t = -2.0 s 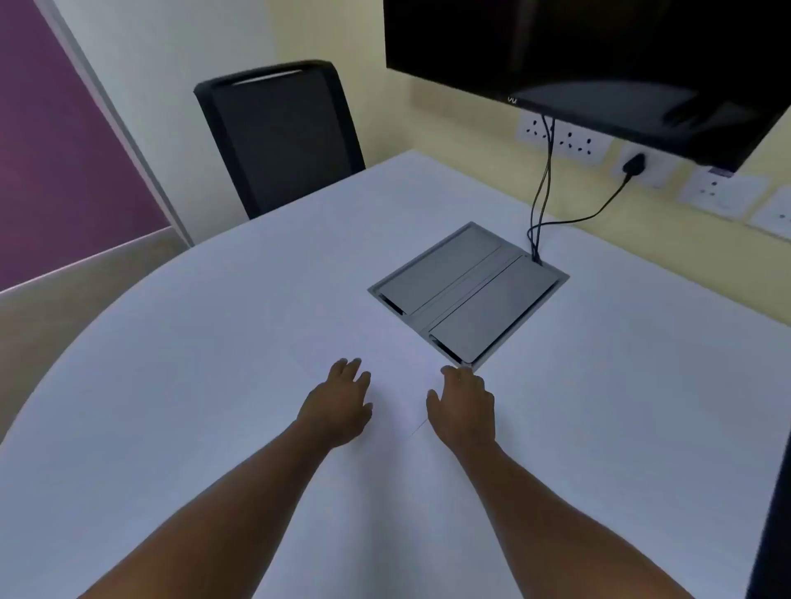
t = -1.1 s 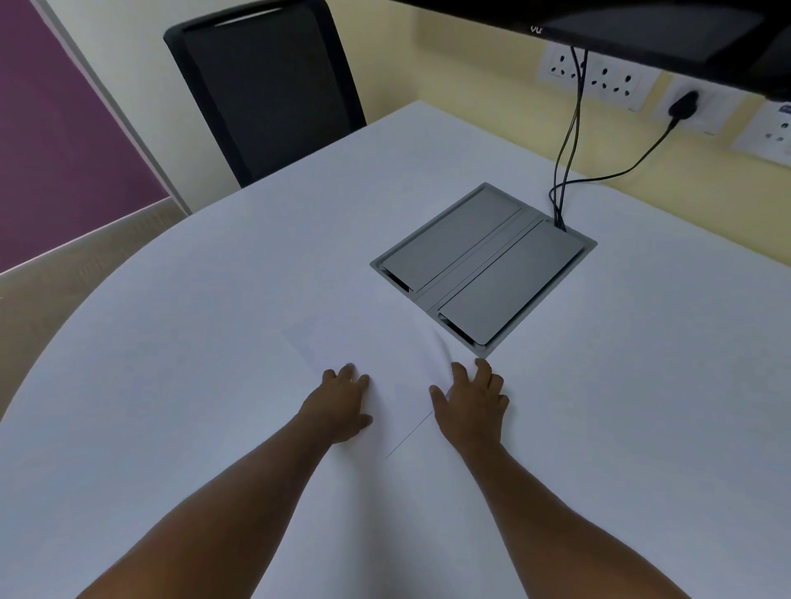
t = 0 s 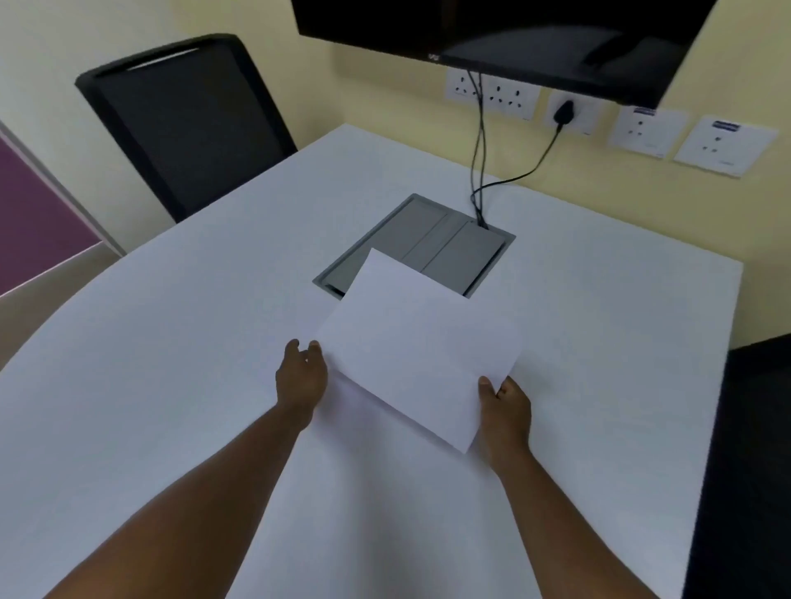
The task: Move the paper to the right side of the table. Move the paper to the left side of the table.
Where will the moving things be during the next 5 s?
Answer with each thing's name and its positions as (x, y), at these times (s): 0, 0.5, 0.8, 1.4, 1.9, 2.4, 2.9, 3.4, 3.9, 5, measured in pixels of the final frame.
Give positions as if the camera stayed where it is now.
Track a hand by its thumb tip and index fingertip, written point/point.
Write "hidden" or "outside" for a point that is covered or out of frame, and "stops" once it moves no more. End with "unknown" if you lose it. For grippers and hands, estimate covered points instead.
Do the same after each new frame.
white paper sheet: (418, 346) (536, 365) (566, 379) (575, 390) (568, 387) (583, 384) stops
white paper sheet: hidden (328, 356) (328, 356) (328, 356) (328, 356) (328, 356) (325, 368) (325, 372) (326, 371) (156, 458)
left hand: (312, 341)/(296, 341) (428, 346)/(432, 348) (472, 354)/(474, 357) (488, 365)/(483, 366) (478, 373)/(473, 367) (378, 375)/(370, 359) (325, 403)/(293, 370) (323, 413)/(296, 384) (322, 413)/(294, 378) (28, 481)/(27, 471)
right hand: (483, 378)/(478, 377) (622, 397)/(619, 412) (672, 424)/(674, 440) (672, 429)/(675, 429) (667, 427)/(675, 420) (481, 393)/(494, 361) (380, 403)/(404, 369) (380, 395)/(406, 366) (362, 388)/(384, 383) (249, 437)/(237, 442)

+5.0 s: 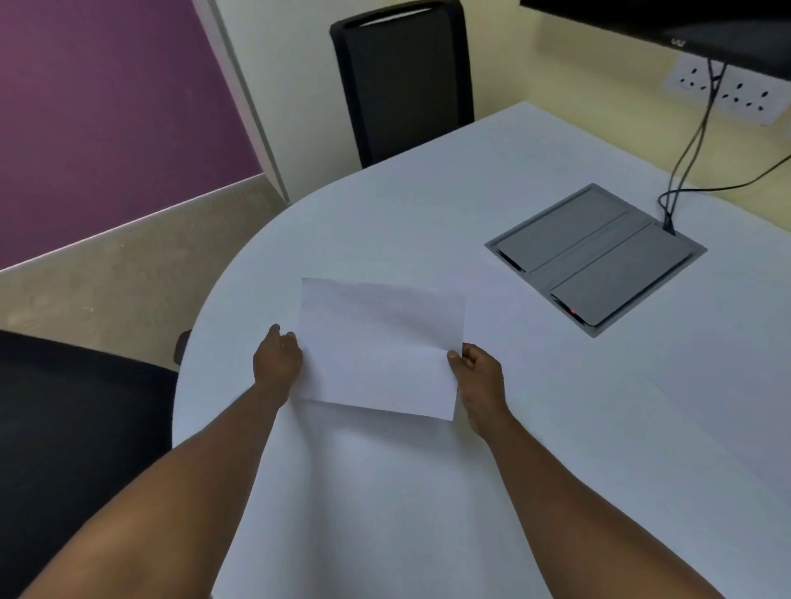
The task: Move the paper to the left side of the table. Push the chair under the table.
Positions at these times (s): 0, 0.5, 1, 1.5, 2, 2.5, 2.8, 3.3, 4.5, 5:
white paper sheet: (377, 348) (315, 396) (298, 419) (302, 419) (300, 419) (297, 424) (297, 424) (297, 424) hidden hidden
left hand: (287, 335)/(278, 329) (218, 406)/(225, 409) (207, 437)/(211, 438) (206, 441)/(209, 440) (210, 422)/(215, 429) (186, 365)/(191, 348) (101, 376)/(111, 344) outside unknown
right hand: (450, 355)/(443, 356) (384, 367)/(381, 368) (368, 377)/(368, 371) (377, 384)/(374, 390) (366, 382)/(369, 371) (316, 364)/(323, 342) (235, 363)/(249, 323) outside unknown

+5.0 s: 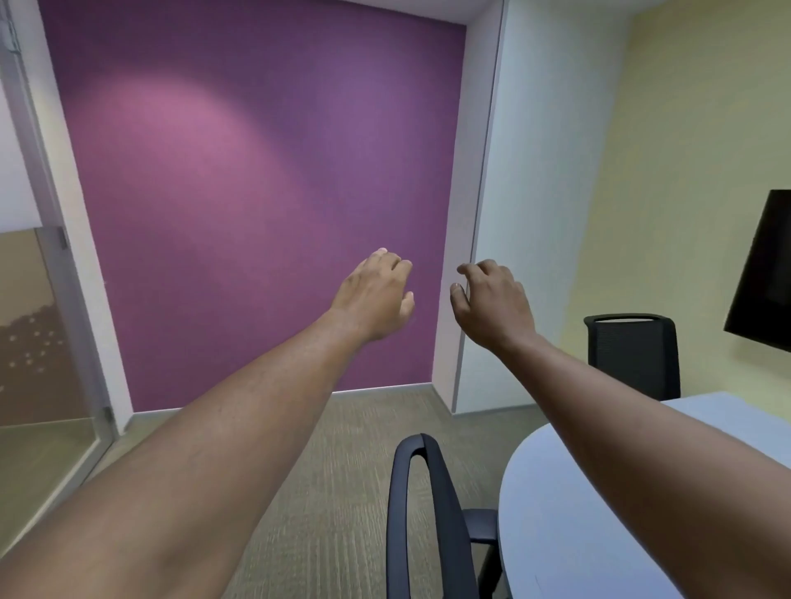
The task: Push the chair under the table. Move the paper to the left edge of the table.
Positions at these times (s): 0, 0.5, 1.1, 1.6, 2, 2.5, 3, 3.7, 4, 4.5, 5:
left hand: (409, 294)/(403, 271) (359, 273)/(360, 246) (356, 276)/(360, 252) (414, 277)/(422, 256) (456, 278)/(465, 259) (489, 282)/(498, 262) (533, 296)/(544, 278) (637, 335)/(655, 316) (671, 364)/(695, 350) (706, 406)/(732, 409) (741, 467)/(763, 476)
right hand: (457, 285)/(464, 271) (400, 286)/(409, 278) (401, 280)/(410, 272) (453, 277)/(462, 270) (488, 277)/(494, 272) (519, 282)/(526, 280) (561, 296)/(571, 295) (657, 339)/(674, 339) (688, 365)/(703, 371) (721, 408)/(742, 416) (772, 491)/outside

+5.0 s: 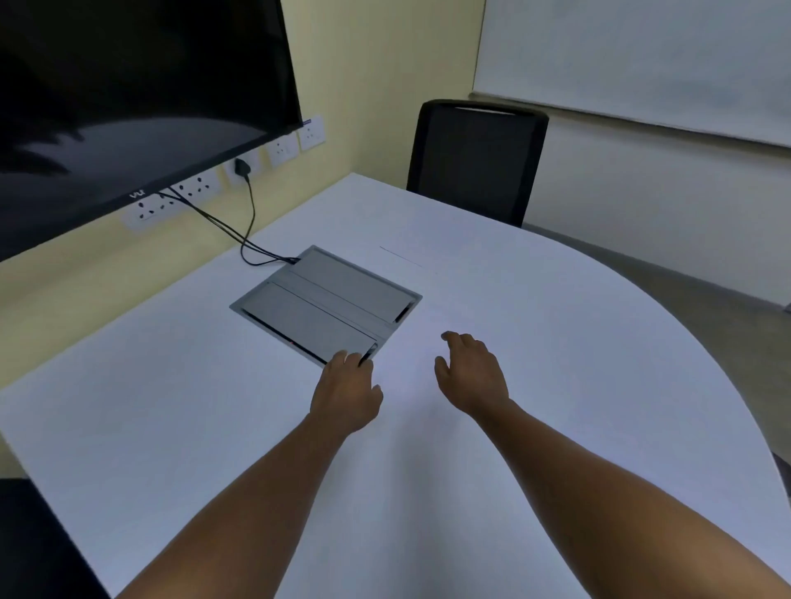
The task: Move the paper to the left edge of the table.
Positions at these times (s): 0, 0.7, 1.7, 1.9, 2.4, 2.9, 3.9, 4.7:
white paper sheet: (423, 356) (436, 376) (441, 371) (435, 370) (400, 361) (272, 394) (172, 449) (193, 455)
left hand: (377, 384)/(365, 365) (413, 396)/(387, 368) (414, 401)/(380, 371) (402, 395)/(367, 374) (339, 395)/(347, 409) (196, 451)/(205, 458) (95, 519)/(97, 522) (115, 521)/(112, 524)
right hand: (442, 357)/(446, 336) (473, 357)/(492, 334) (483, 361)/(484, 361) (492, 369)/(485, 367) (460, 367)/(468, 365) (333, 397)/(334, 387) (241, 441)/(240, 445) (254, 449)/(262, 443)

